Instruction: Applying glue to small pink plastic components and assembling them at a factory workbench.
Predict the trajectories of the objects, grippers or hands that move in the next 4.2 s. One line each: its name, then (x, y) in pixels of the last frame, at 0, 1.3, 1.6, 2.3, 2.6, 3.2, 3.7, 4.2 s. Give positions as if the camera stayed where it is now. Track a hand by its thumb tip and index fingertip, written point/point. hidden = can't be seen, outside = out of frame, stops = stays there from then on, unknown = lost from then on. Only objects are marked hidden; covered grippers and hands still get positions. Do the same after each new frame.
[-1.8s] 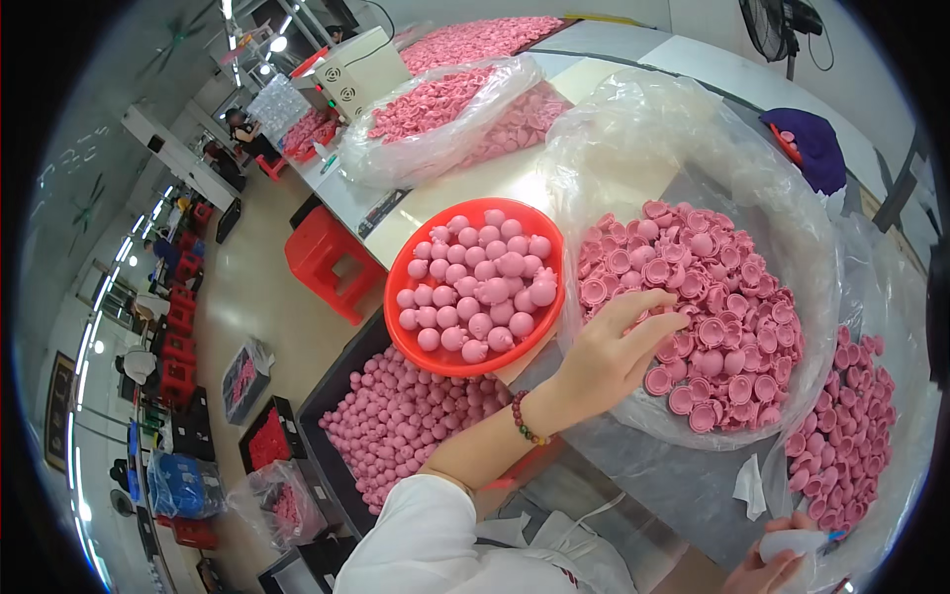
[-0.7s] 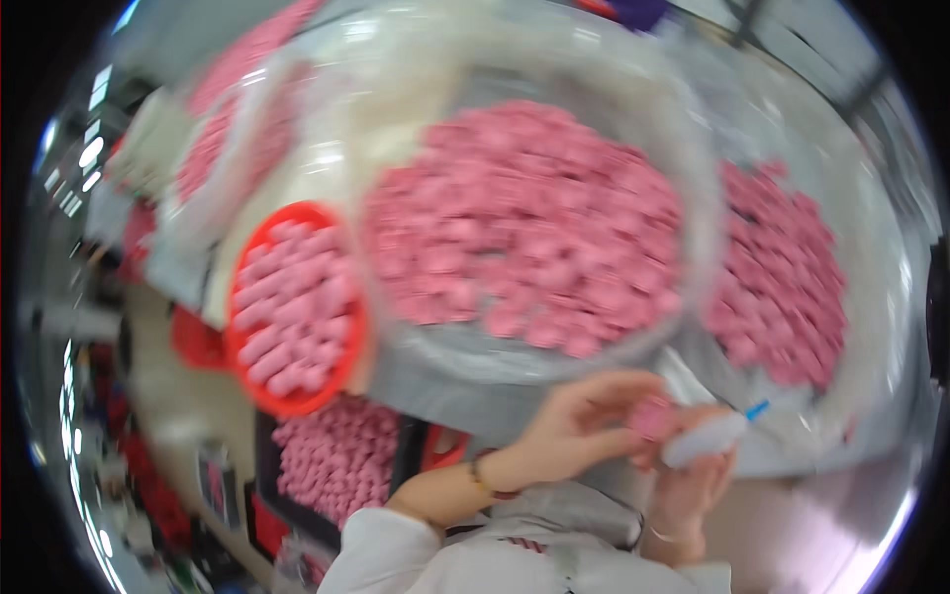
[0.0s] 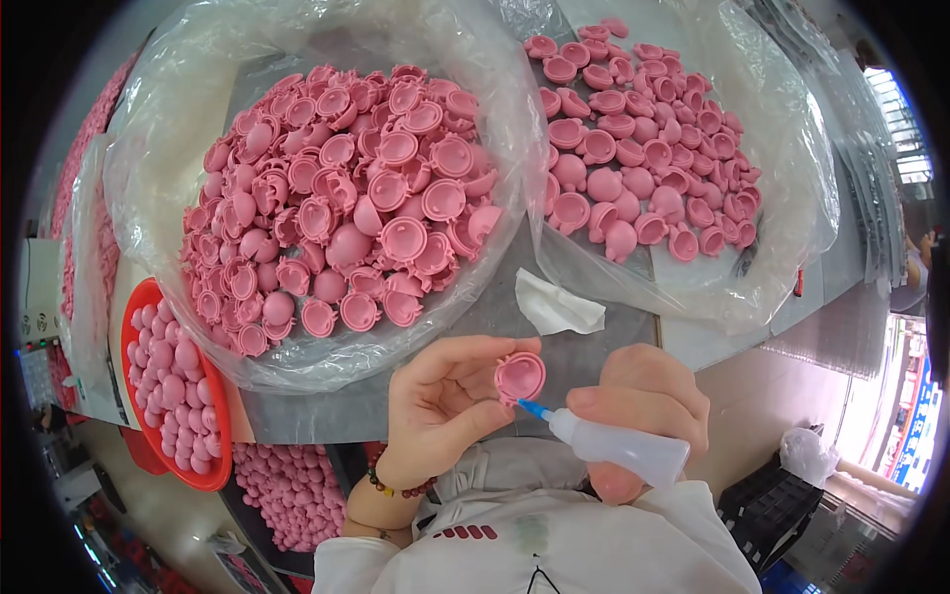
glue bottle with blue nozzle: (620, 444) (629, 429) (620, 425) (654, 402) (827, 310) (792, 284) stops
pink plastic half shell with ridged rim: hidden (520, 374) (520, 371) (520, 372) (491, 381) stops
red lighter: (799, 282) (799, 282) (799, 282) (799, 282) (799, 282) (799, 282) (886, 320) (876, 304)
right hand: (555, 485)/(578, 401) (625, 484)/(590, 386) (578, 456)/(584, 382) (616, 448)/(623, 354) (830, 318)/(844, 307) (802, 283)/(811, 265) (840, 301)/(819, 314) (837, 293)/(819, 325)

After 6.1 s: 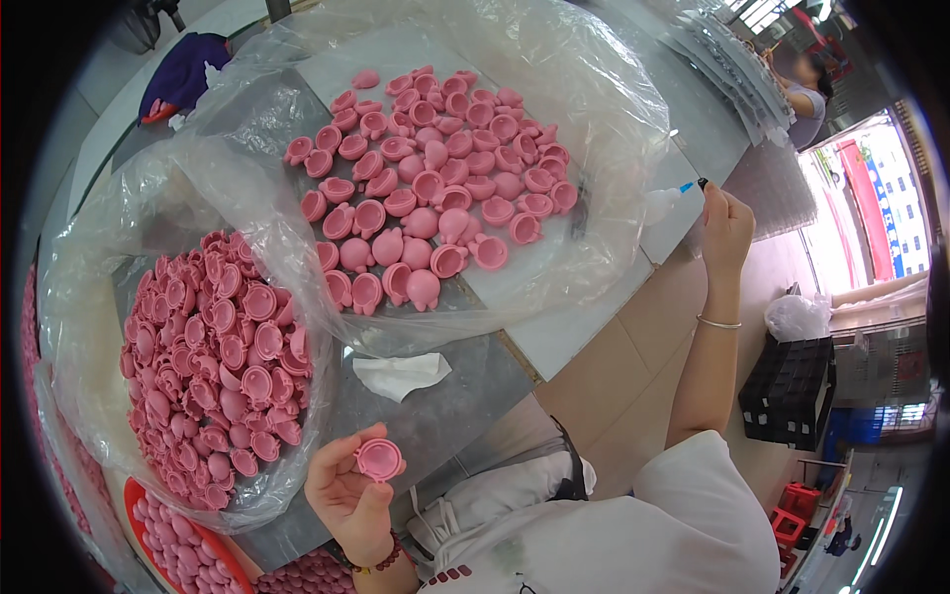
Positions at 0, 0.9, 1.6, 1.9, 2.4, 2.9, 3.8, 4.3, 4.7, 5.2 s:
glue bottle with blue nozzle: (659, 203) (661, 204) (751, 224) (643, 331) (466, 440) (454, 442) (467, 433) (464, 440) (464, 439) (475, 460)
pink plastic half shell with ridged rim: hidden (381, 461) (375, 463) (389, 446) (387, 437) (388, 437) (395, 440) (387, 448) stops
red lighter: (704, 189) (653, 190) stops
right hand: (711, 182)/(716, 220) (656, 203)/(662, 174) (771, 224)/(744, 188) (676, 360)/(637, 280) (449, 478)/(425, 405) (454, 478)/(422, 413) (465, 462)/(433, 403) (455, 471)/(425, 412) (455, 466)/(428, 409) (449, 486)/(436, 433)

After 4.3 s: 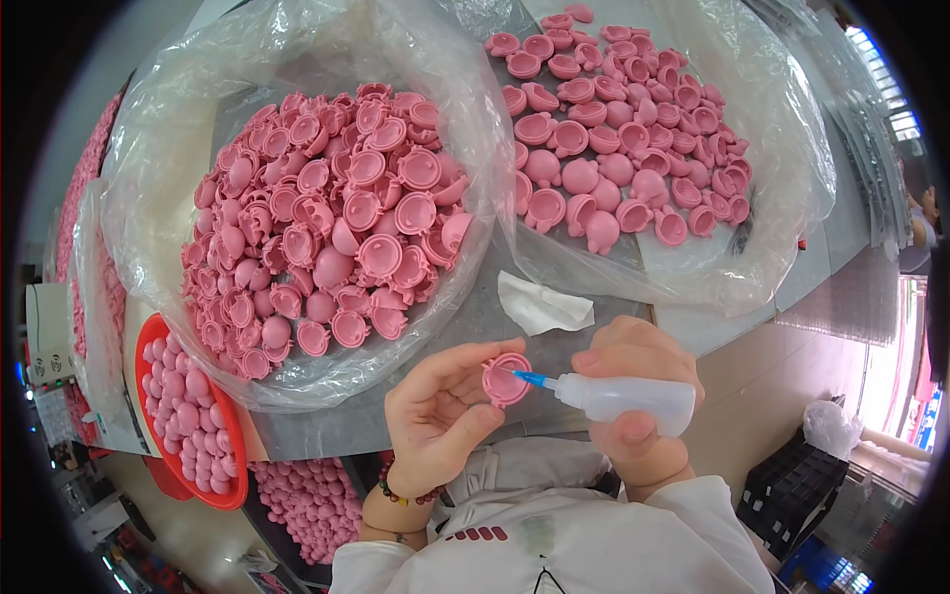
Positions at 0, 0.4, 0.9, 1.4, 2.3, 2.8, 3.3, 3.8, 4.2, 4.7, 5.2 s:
glue bottle with blue nozzle: (626, 399) (629, 399) (633, 425) (599, 430) (814, 249) stops
pink plastic half shell with ridged rim: (506, 379) (497, 383) (496, 381) (500, 379) (479, 381) (477, 374) (488, 375) (524, 396) (527, 396) (529, 396) (505, 418)
pink plastic domed half shell: (738, 209) (738, 209) (738, 209) (738, 209) (738, 209) (731, 275) (598, 359) (546, 407) (538, 397) (537, 394) (512, 419)
left hand: (503, 417)/(490, 343) (507, 417)/(473, 347) (504, 414)/(465, 348) (507, 419)/(482, 352) (487, 412)/(450, 343) (482, 407)/(450, 340) (487, 408)/(459, 334) (523, 424)/(515, 366) (523, 424)/(521, 372) (529, 426)/(525, 366) (523, 441)/(514, 393)
right hand: (605, 430)/(586, 356) (607, 424)/(592, 354) (592, 445)/(592, 383) (551, 466)/(561, 388) (834, 260)/(859, 265) (723, 276)/(732, 261) (598, 375)/(606, 334) (551, 417)/(559, 379) (542, 416)/(546, 380) (538, 411)/(543, 379) (515, 485)/(511, 350)

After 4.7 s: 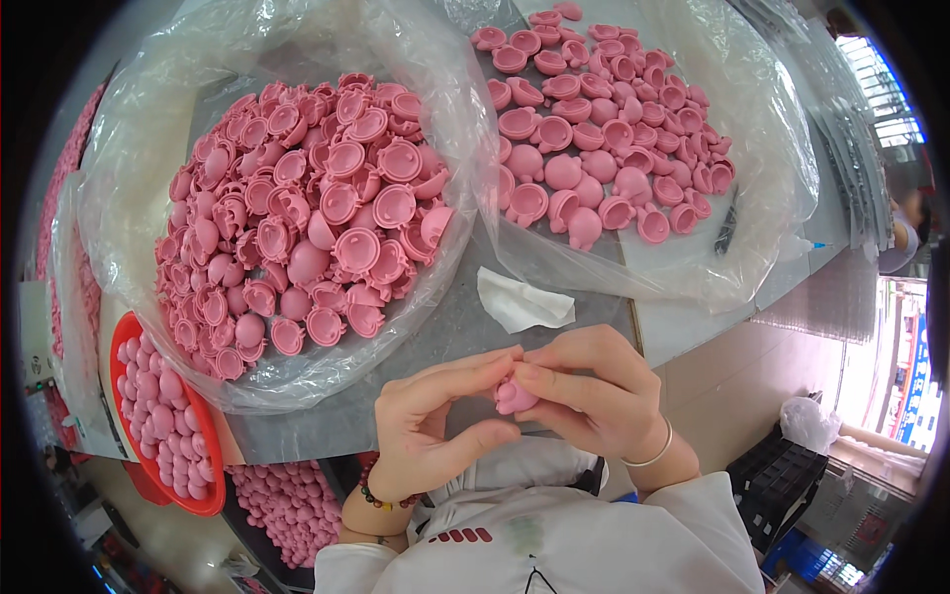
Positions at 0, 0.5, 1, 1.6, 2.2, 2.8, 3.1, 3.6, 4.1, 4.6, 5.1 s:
glue bottle with blue nozzle: (794, 248) (794, 248) (794, 248) (794, 248) (794, 248) (794, 248) (794, 248) (794, 248) (794, 248) (794, 248) (788, 216)
pink plastic half shell with ridged rim: (511, 395) (486, 418) (496, 438) (504, 444) (456, 395) (500, 419) (495, 411) (447, 418) (403, 422) hidden hidden
pink plastic domed half shell: (518, 394) (494, 420) (500, 440) (506, 445) (456, 392) (501, 419) (498, 411) (449, 416) (405, 419) hidden hidden
white tissue: (524, 301) (524, 301) (524, 301) (524, 301) (522, 417) (542, 370) (610, 356) (510, 377) (523, 319) stops
left hand: (511, 426)/(506, 365) (505, 441)/(495, 393) (476, 452)/(507, 401) (459, 438)/(505, 415) (422, 418)/(473, 357) (505, 466)/(504, 392) (516, 445)/(500, 386) (512, 406)/(489, 378) (405, 434)/(358, 399) (277, 363)/(255, 325) (279, 350)/(272, 346)
right hand: (520, 411)/(525, 378) (499, 487)/(491, 349) (487, 460)/(479, 365) (491, 496)/(483, 420) (543, 410)/(531, 434) (586, 369)/(541, 353) (626, 356)/(610, 327) (541, 403)/(516, 401) (568, 344)/(533, 325) (792, 296)/(812, 290) (777, 221)/(780, 210)

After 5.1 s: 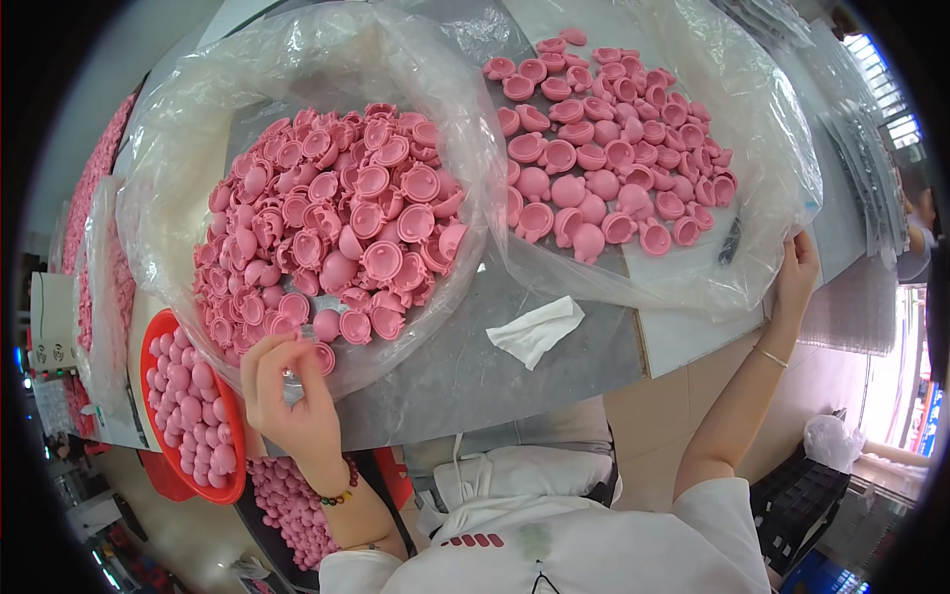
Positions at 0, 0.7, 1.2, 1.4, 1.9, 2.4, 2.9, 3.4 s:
glue bottle with blue nozzle: (799, 226) (823, 224) (757, 316) (714, 350) (714, 359) (695, 359) (683, 352) (661, 355)
pink plastic half shell with ridged rim: (315, 358) (384, 400) (459, 408) (451, 401) (475, 396) (480, 401) (480, 399) (474, 389)
left hand: (308, 348)/(302, 344) (361, 434)/(376, 433) (458, 423)/(446, 391) (460, 428)/(442, 390) (478, 417)/(471, 377) (483, 427)/(482, 389) (488, 429)/(481, 389) (473, 405)/(478, 388)
right hand: (787, 232)/(791, 221) (808, 229)/(806, 226) (751, 323)/(739, 316) (710, 368)/(685, 356) (769, 384)/(711, 401) (774, 375)/(728, 398) (772, 366)/(733, 392) (743, 373)/(717, 399)

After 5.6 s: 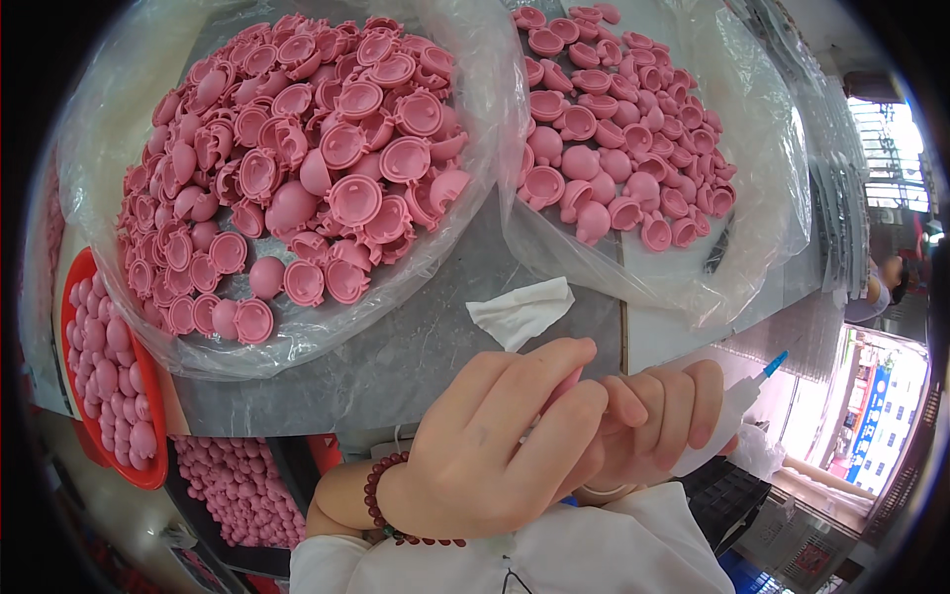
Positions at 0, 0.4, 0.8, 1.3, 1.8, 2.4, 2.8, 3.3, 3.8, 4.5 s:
glue bottle with blue nozzle: (720, 420) (713, 442) (717, 421) (715, 405) (711, 437) (706, 443) (700, 452) (692, 479) (689, 471) (683, 458)
pink plastic half shell with ridged rim: (564, 385) (563, 382) (563, 376) (567, 385) (570, 395) (564, 389) (558, 404) (550, 424) (546, 423) hidden
left hand: (556, 404)/(577, 395) (558, 404)/(571, 393) (555, 410)/(571, 390) (569, 431)/(593, 396) (573, 425)/(601, 393) (572, 418)/(593, 394) (566, 412)/(591, 387) (561, 426)/(592, 397) (561, 423)/(586, 396) (555, 412)/(579, 385)
right hand: (744, 434)/(701, 440) (727, 458)/(687, 461) (741, 434)/(694, 443) (739, 417)/(693, 432) (737, 452)/(690, 452) (733, 459)/(685, 455) (728, 470)/(679, 460) (696, 508)/(660, 489) (703, 498)/(657, 481) (699, 483)/(657, 468)

